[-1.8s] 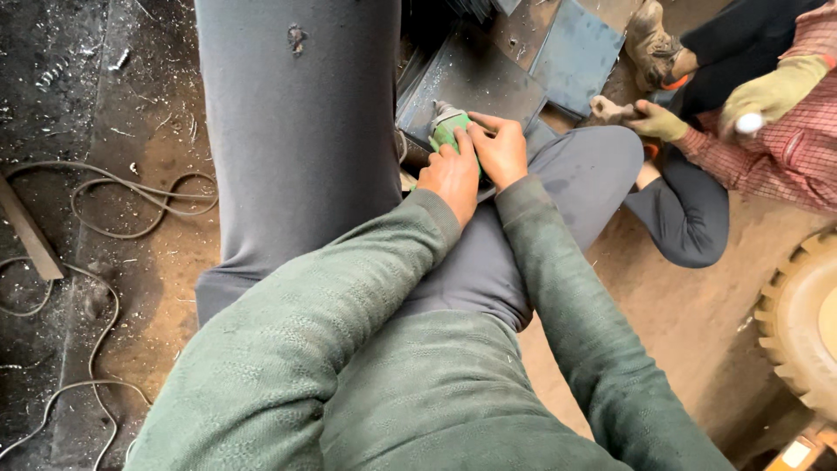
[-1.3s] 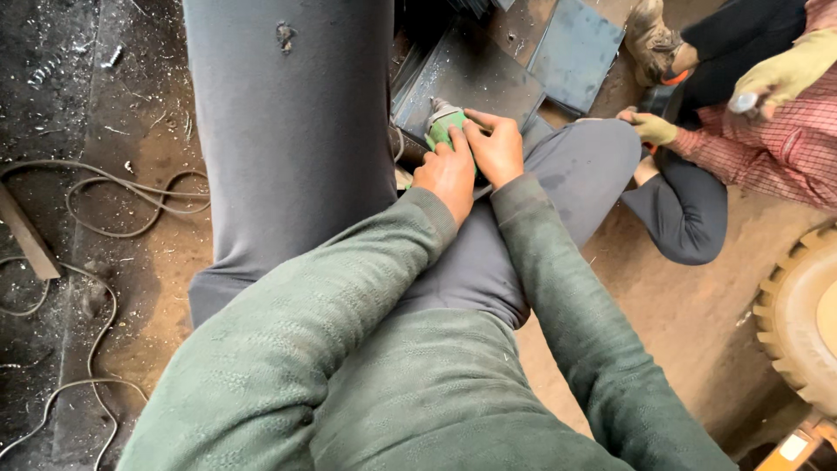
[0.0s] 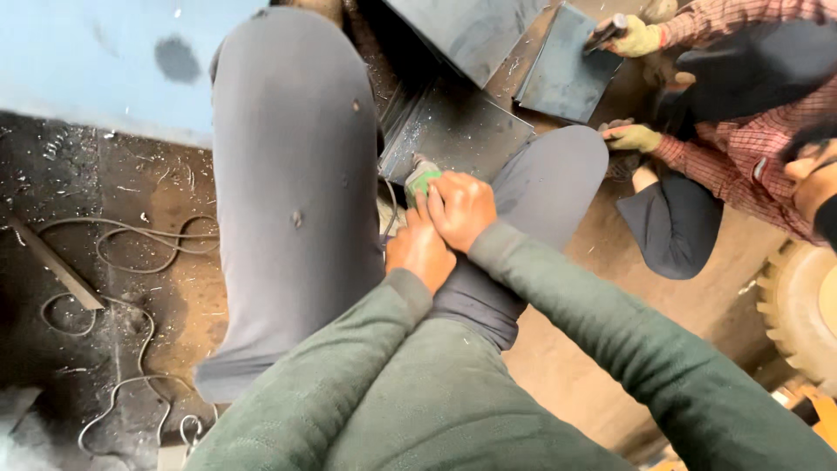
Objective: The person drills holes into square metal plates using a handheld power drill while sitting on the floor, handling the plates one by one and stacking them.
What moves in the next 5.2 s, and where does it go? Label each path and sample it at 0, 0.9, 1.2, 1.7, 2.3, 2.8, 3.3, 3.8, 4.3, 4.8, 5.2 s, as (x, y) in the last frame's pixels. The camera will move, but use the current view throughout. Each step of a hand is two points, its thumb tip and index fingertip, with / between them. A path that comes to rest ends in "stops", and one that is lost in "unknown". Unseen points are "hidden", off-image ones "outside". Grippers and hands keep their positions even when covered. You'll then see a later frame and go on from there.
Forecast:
green power drill: (422, 183) (433, 184) (434, 183) (434, 186) (427, 190) (417, 208) (441, 247) (456, 254) (443, 239) (448, 239) (448, 230)
square grey metal plate: (458, 141) (458, 141) (458, 141) (458, 141) (458, 141) (458, 141) (458, 141) (458, 141) (433, 113) (441, 111) (439, 109)
left hand: (441, 243)/(418, 190) (444, 263)/(428, 206) (445, 263)/(427, 206) (442, 266)/(426, 205) (438, 257)/(424, 204) (440, 263)/(412, 210) (428, 284)/(434, 235) (470, 243)/(449, 213) (410, 61)/(404, 33) (432, 34)/(414, 20) (439, 27)/(415, 19)
right hand: (430, 191)/(434, 192) (444, 199)/(441, 187) (444, 197)/(441, 187) (441, 197)/(438, 191) (441, 203)/(438, 195) (436, 206)/(436, 201) (455, 237)/(437, 231) (470, 241)/(458, 230) (457, 229)/(456, 216) (464, 231)/(464, 219) (461, 224)/(462, 210)

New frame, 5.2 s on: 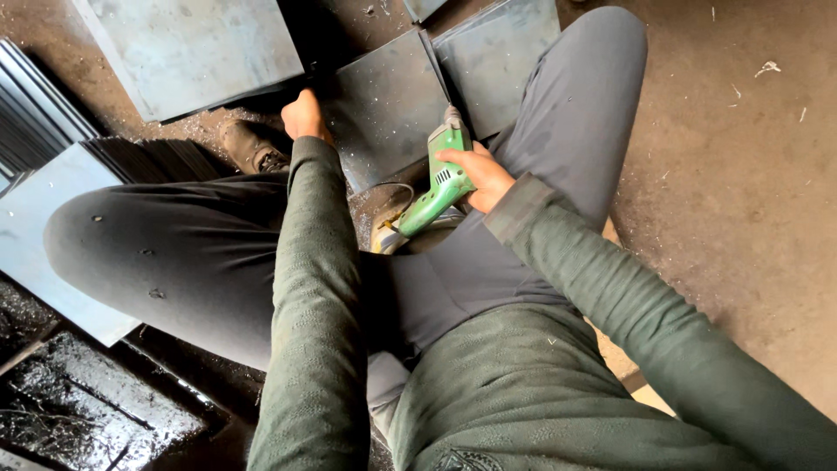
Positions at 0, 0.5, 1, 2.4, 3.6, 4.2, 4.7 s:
green power drill: (446, 167) (444, 165) (464, 168) (495, 147) (495, 142) (488, 146) (475, 143)
square grey metal plate: (385, 110) (384, 106) (386, 107) (391, 109) (431, 118) (415, 120) (412, 136)
left hand: (308, 90)/(306, 103) (308, 79)/(314, 93) (310, 59)/(322, 71) (325, 99)/(332, 99) (388, 110)/(388, 96) (389, 113)/(383, 103) (386, 124)/(381, 111)
right hand: (440, 154)/(440, 143) (437, 150)/(442, 136) (456, 155)/(468, 136) (493, 137)/(508, 108) (492, 134)/(501, 111) (484, 137)/(494, 111) (471, 137)/(477, 113)

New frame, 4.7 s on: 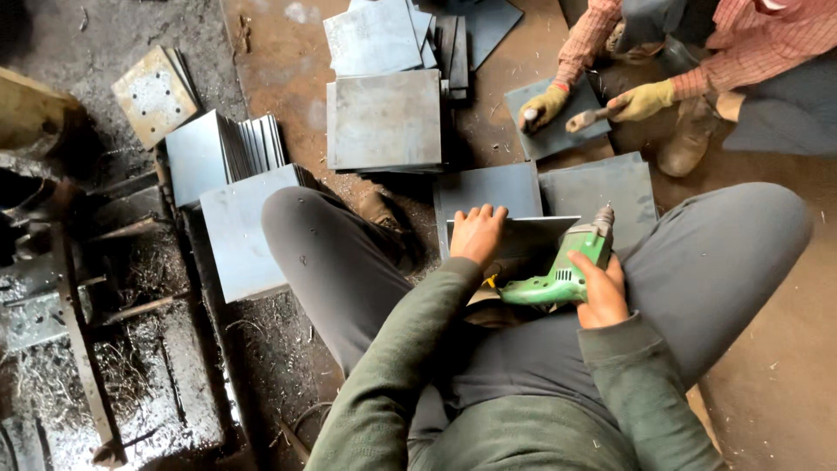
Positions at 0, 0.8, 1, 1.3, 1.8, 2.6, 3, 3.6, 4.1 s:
green power drill: (575, 262) (570, 263) (582, 264) (578, 270) (577, 335) (579, 287) (576, 265) (576, 269) (570, 271)
square grey metal plate: (518, 245) (469, 152) (376, 158) (200, 170) (221, 284) (264, 260) (274, 270) (267, 264) (277, 258)
left hand: (502, 227)/(501, 217) (408, 137)/(416, 128) unknown
right hand: (573, 255)/(583, 239) (577, 251)/(585, 233) (584, 253)/(588, 240) (580, 262)/(586, 252) (578, 328)/(593, 314) (580, 280)/(583, 269) (579, 255)/(575, 248) (576, 257)/(573, 250) (571, 260)/(570, 251)

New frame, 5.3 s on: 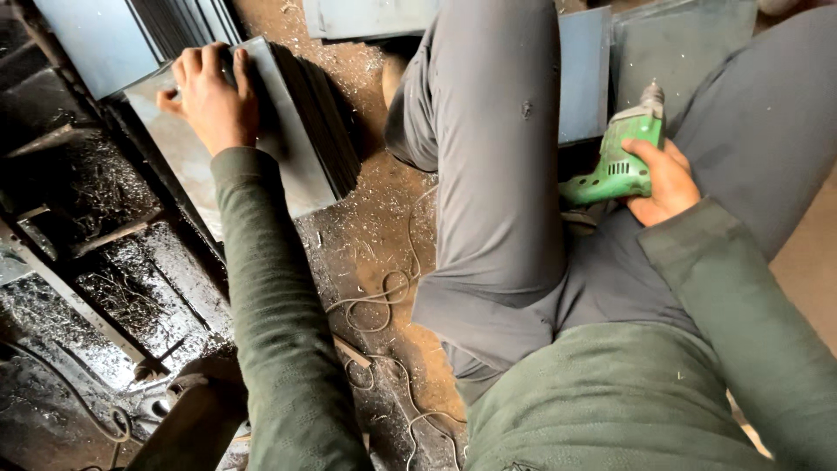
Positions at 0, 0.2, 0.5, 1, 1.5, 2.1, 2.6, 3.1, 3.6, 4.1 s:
green power drill: (625, 157) (625, 153) (612, 157) (556, 119) (538, 109) (535, 121) (533, 108) (527, 105) (545, 107) (521, 112)
square grey metal plate: (235, 137) (233, 135) (216, 146) (213, 188) (187, 200) (150, 184) (115, 179) (224, 141) stops
left hand: (239, 50)/(224, 50) (234, 46)/(224, 53) (219, 49)/(207, 53) (162, 240)/(167, 252) (142, 243)/(133, 265) (192, 97)/(113, 66) (156, 81)/(82, 55) (125, 16)/outside (538, 168)/(512, 126) (537, 159)/(507, 141)
right hand: (628, 140)/(625, 126) (629, 139)/(626, 125) (618, 144)/(613, 131) (551, 102)/(541, 99) (533, 91)/(527, 88) (535, 101)/(528, 100) (535, 88)/(528, 90) (531, 122)/(521, 93) (553, 89)/(537, 86) (527, 92)/(517, 99)

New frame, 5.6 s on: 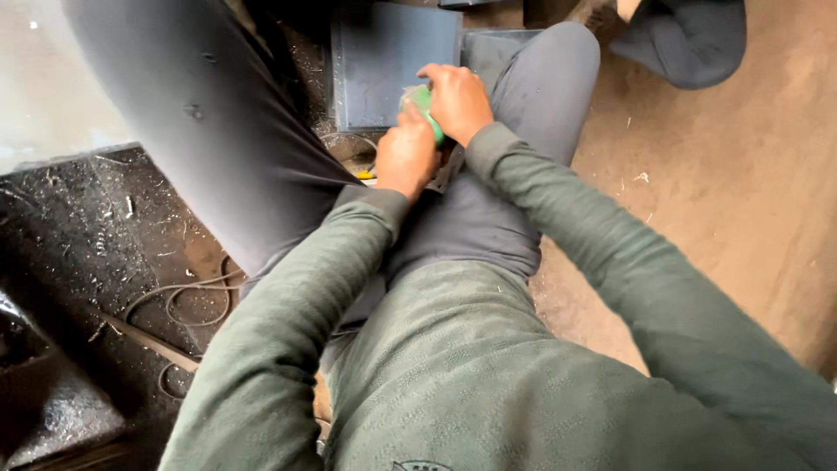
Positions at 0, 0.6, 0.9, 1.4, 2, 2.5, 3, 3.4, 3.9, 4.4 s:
green power drill: (424, 111) (419, 103) (418, 101) (421, 92) (420, 93) (420, 92) (420, 91) (420, 91) (424, 97) (431, 96)
left hand: (429, 142)/(410, 114) (455, 158)/(428, 111) (451, 159)/(425, 118) (449, 160)/(425, 112) (452, 160)/(431, 125) (452, 156)/(426, 110) (452, 156)/(425, 111) (457, 151)/(430, 114) (460, 140)/(427, 90) (448, 133)/(437, 85)
right hand: (434, 83)/(425, 74) (430, 94)/(426, 91) (425, 102)/(421, 89) (426, 100)/(424, 88) (427, 98)/(425, 89) (427, 99)/(425, 88) (426, 101)/(426, 92) (427, 97)/(427, 90) (440, 76)/(434, 70) (453, 73)/(445, 64)

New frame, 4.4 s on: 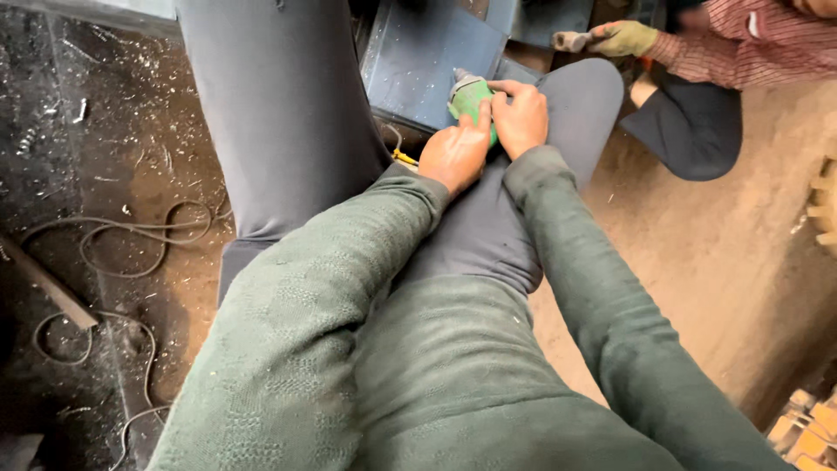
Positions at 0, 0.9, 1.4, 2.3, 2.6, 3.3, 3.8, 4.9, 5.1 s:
green power drill: (471, 103) (464, 90) (466, 85) (454, 58) (455, 62) (457, 57) (459, 54) (453, 63) (453, 69)
left hand: (473, 144)/(480, 95) (471, 139)/(474, 88) (478, 139)/(474, 79) (483, 129)/(459, 68) (483, 129)/(462, 70) (487, 132)/(465, 72) stops
right hand: (499, 90)/(492, 80) (497, 83)/(487, 71) (495, 73)/(487, 65) (469, 64)/(465, 57) (474, 68)/(468, 59) (479, 64)/(470, 53) (476, 60)/(471, 50) (470, 68)/(468, 62) (470, 69)/(466, 62)

